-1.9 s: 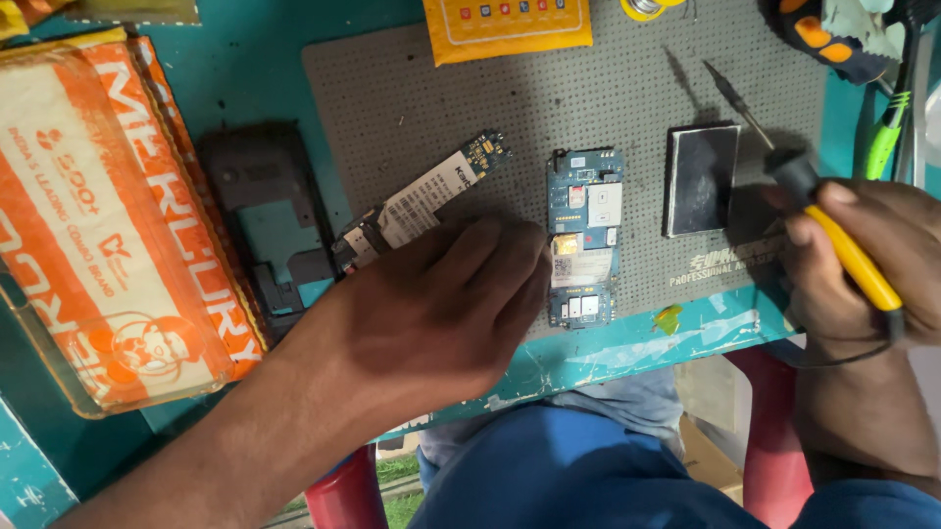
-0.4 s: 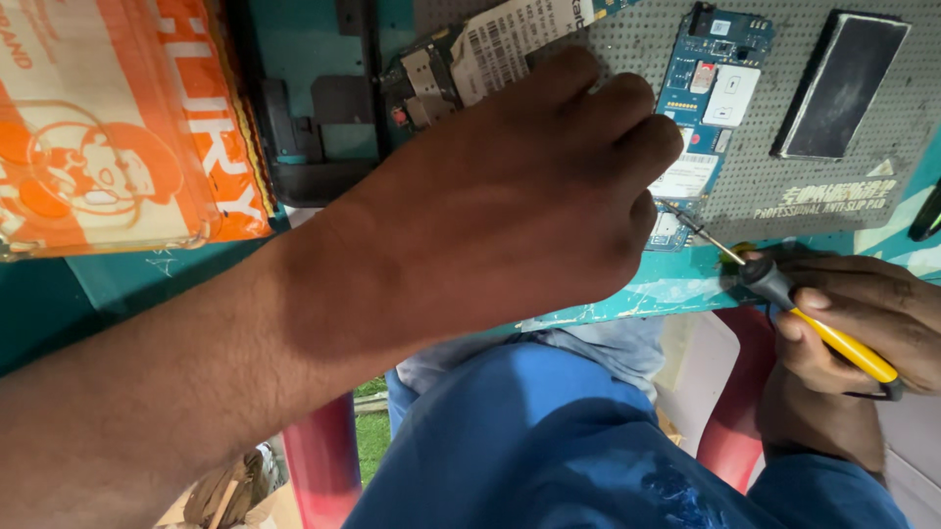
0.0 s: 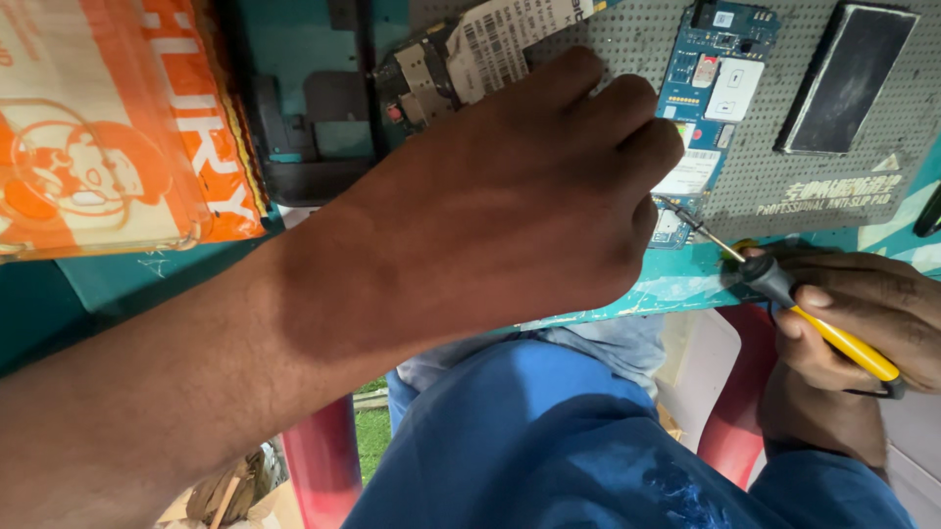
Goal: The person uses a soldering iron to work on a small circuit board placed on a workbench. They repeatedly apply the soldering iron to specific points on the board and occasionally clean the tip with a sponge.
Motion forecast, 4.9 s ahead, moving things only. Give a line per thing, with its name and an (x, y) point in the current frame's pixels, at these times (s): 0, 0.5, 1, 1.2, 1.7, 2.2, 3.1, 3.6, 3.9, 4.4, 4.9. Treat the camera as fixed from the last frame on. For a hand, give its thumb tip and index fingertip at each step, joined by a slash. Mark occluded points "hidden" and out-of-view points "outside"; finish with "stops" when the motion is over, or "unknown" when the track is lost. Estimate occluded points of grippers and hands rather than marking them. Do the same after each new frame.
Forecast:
yellow-handled soldering iron: (781, 294) (775, 294) (769, 294) (767, 293) (769, 296) (768, 298) (775, 306) stops
left hand: (576, 233)/(554, 213) (589, 225)/(556, 216) (584, 224)/(549, 221) (580, 229)/(547, 227) (574, 228)/(540, 230) (563, 237)/(534, 234) (555, 240)/(531, 238) (555, 229)/(526, 234) (547, 241)/(522, 240) (568, 228)/(529, 241) (564, 230)/(528, 240)
right hand: (772, 313)/(792, 287) (768, 317)/(775, 279) (763, 308)/(773, 288) (763, 307)/(774, 282) (765, 309)/(774, 279) (758, 308)/(773, 283) (777, 350)/(777, 332) (785, 360)/(772, 342) (786, 359)/(768, 344) (776, 352)/(778, 341) (779, 359)/(779, 346)

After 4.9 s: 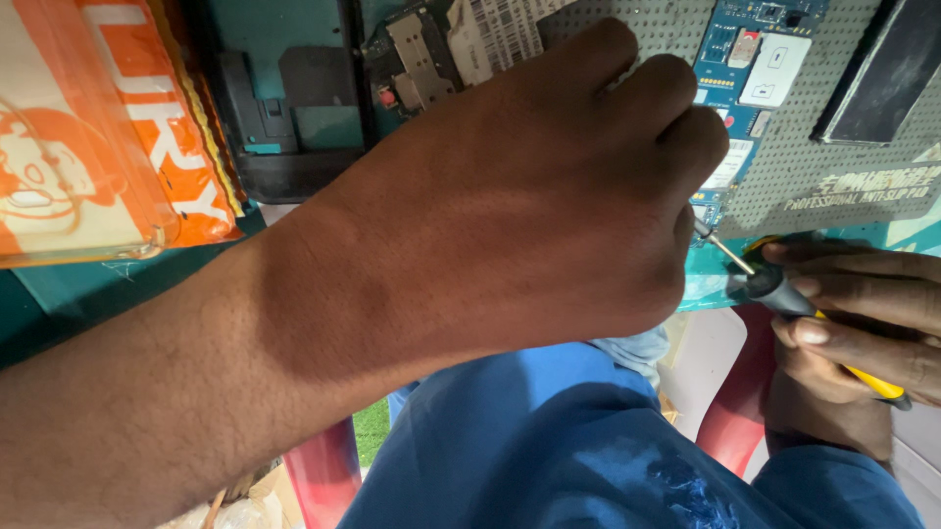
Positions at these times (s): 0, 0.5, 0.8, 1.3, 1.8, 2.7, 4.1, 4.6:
left hand: (578, 220)/(537, 233) (567, 227)/(533, 237) (561, 228)/(529, 235) (561, 223)/(526, 232) (554, 221)/(521, 230) (553, 226)/(522, 229) (556, 218)/(521, 229) (559, 221)/(528, 224)
right hand: (790, 351)/(793, 339) (781, 339)/(797, 328) (778, 341)/(792, 329) (774, 329)/(804, 327) (769, 326)/(805, 324) (767, 315)/(801, 315) (780, 334)/(804, 326) (774, 332)/(805, 325)

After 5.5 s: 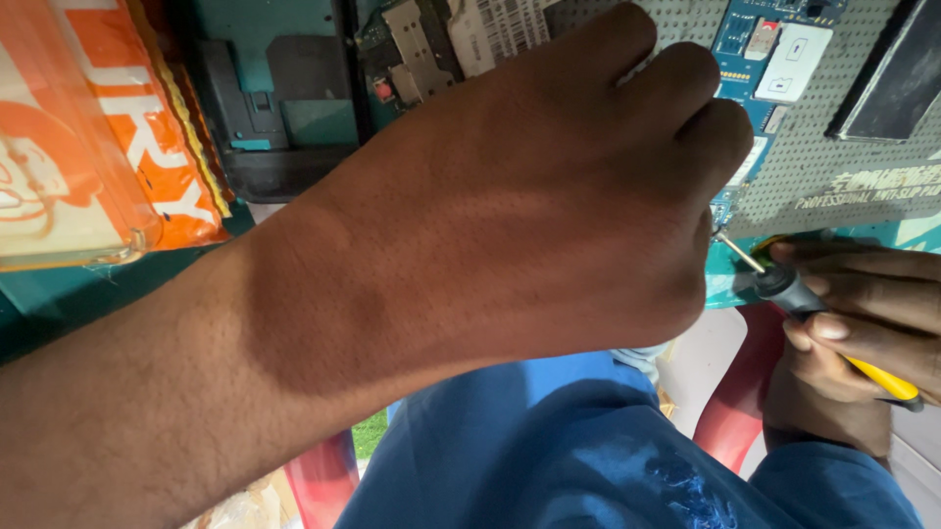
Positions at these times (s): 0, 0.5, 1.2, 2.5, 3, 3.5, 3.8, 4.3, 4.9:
yellow-handled soldering iron: (798, 298) (796, 299) (799, 300) (800, 301) (798, 301) (800, 300) (794, 300) (794, 298) (888, 306)
left hand: (581, 221)/(550, 226) (578, 214)/(541, 222) (587, 218)/(542, 230) (585, 222)/(542, 235) (585, 211)/(537, 230) (592, 231)/(542, 234) (582, 227)/(545, 229) (576, 242)/(545, 232) (605, 242)/(602, 214)
right hand: (788, 324)/(817, 321) (783, 326)/(813, 322) (784, 334)/(815, 323) (790, 330)/(818, 323) (785, 328)/(823, 329) (784, 331)/(821, 323) (783, 337)/(812, 322) (786, 339)/(803, 325) (898, 349)/(912, 304)

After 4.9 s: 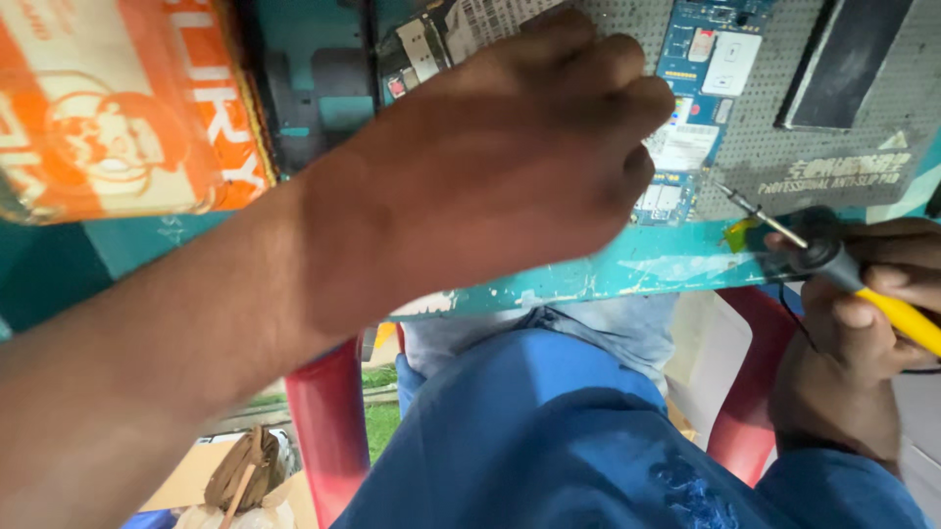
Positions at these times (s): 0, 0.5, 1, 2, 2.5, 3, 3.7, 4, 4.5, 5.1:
yellow-handled soldering iron: (841, 270) (865, 251) (831, 248) outside outside outside outside outside outside (904, 184)
left hand: (571, 195)/(566, 172) (594, 185)/(589, 168) (587, 175)/(575, 144) (581, 182)/(583, 152) (587, 179)/(595, 141) (579, 175)/(582, 148) (579, 176)/(582, 148) (582, 173)/(586, 147) (581, 176)/(584, 149) (577, 184)/(582, 152)
right hand: (852, 305)/(863, 268) (878, 293)/(906, 252) (837, 278)/(865, 246) outside (934, 87)/outside (929, 91)/outside (928, 96)/outside (926, 97)/outside (923, 102)/outside (905, 219)/outside

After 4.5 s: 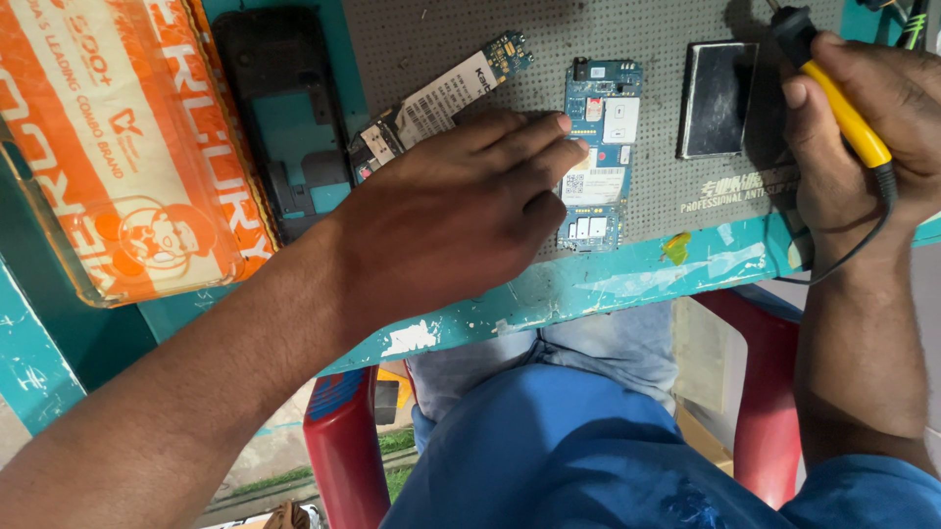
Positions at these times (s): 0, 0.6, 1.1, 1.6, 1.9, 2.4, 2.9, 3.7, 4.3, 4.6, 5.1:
yellow-handled soldering iron: (803, 56) (825, 186) (727, 287) (718, 278) (718, 273) (718, 270) (713, 271) (720, 270) (722, 273) stops
left hand: (511, 229)/(509, 207) (510, 236)/(509, 209) (504, 227)/(510, 195) (500, 220)/(503, 200) (507, 221)/(505, 199) (504, 220)/(504, 204) (498, 215)/(500, 203) (493, 238)/(484, 221) (504, 260)/(488, 253) (505, 249)/(489, 241) (512, 243)/(501, 230)
right hand: (806, 118)/(827, 77) (834, 216)/(857, 177) (727, 305)/(729, 276) (718, 295)/(717, 260) (724, 294)/(727, 267) (720, 292)/(728, 265) (717, 291)/(731, 266) (723, 296)/(718, 255) (728, 298)/(716, 258) (725, 297)/(720, 271) (726, 301)/(719, 271)

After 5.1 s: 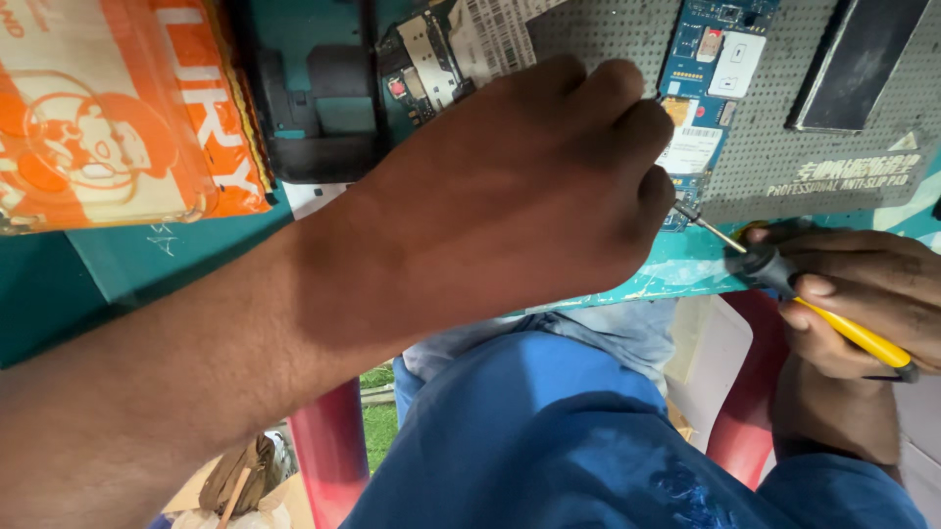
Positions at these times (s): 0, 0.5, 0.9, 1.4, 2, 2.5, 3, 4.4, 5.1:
yellow-handled soldering iron: (779, 281) (780, 283) (782, 283) (772, 282) (769, 279) (860, 289) (922, 210) (805, 271) (808, 268)
left hand: (585, 211)/(576, 193) (587, 215)/(577, 191) (591, 216)/(593, 191) (594, 211)/(594, 187) (593, 219)/(587, 199) (585, 223)/(580, 206) (589, 228)/(584, 209) (585, 223)/(577, 222) (583, 226)/(571, 225)
right hand: (783, 308)/(779, 271) (783, 309)/(777, 272) (787, 311)/(780, 275) (773, 302)/(779, 273) (770, 297)/(776, 270) (817, 318)/(821, 287) (881, 254)/(871, 236) (765, 282)/(819, 258) (767, 278)/(821, 257)

